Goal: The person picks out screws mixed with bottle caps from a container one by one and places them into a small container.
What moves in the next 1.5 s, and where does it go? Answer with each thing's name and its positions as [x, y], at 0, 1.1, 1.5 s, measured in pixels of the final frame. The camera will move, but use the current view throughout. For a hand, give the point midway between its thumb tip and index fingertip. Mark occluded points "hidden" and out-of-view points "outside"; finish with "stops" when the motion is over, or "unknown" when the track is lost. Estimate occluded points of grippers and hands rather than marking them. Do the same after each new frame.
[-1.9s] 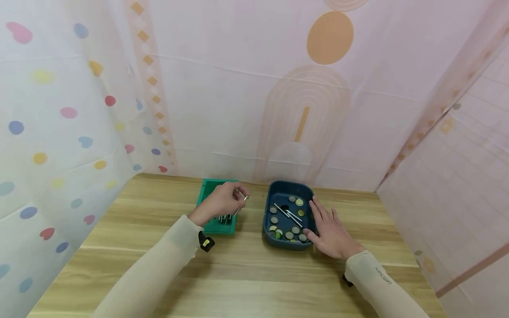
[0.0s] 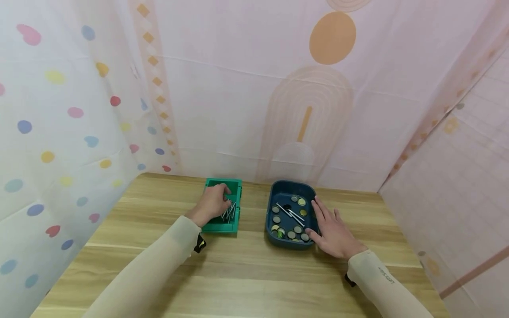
left hand: [220, 196] [265, 201] [275, 205]

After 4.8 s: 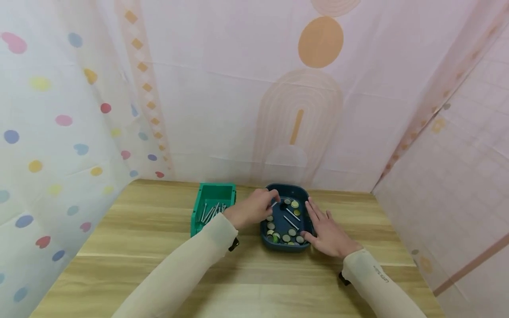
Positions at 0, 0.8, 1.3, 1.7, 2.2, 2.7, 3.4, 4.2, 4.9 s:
long silver screw: [274, 204] [247, 198] [233, 195] [224, 195] [221, 199] [221, 202] hidden hidden hidden
left hand: [264, 205] [238, 198] [223, 194] [214, 195] [211, 198] [213, 199] [213, 199] [214, 194] [224, 191]

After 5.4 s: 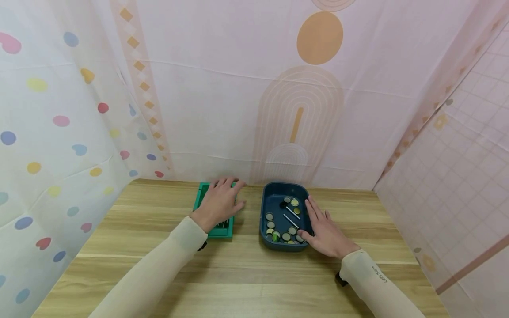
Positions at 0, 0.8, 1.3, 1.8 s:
left hand: [234, 192] [254, 201] [270, 209] [281, 214]

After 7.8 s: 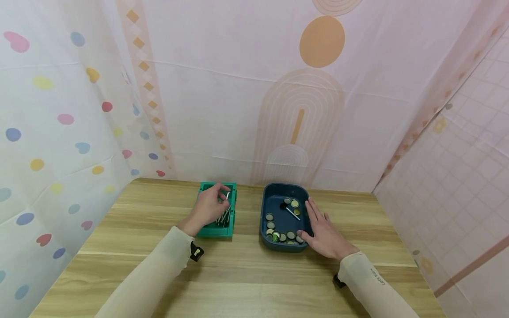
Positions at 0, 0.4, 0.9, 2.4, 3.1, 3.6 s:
left hand: [217, 196] [215, 199] [215, 199] [233, 190] [267, 206] [282, 212]

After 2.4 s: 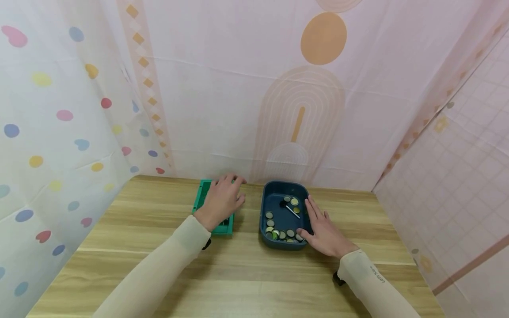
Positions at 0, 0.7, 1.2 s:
left hand: [233, 188] [267, 205] [282, 210]

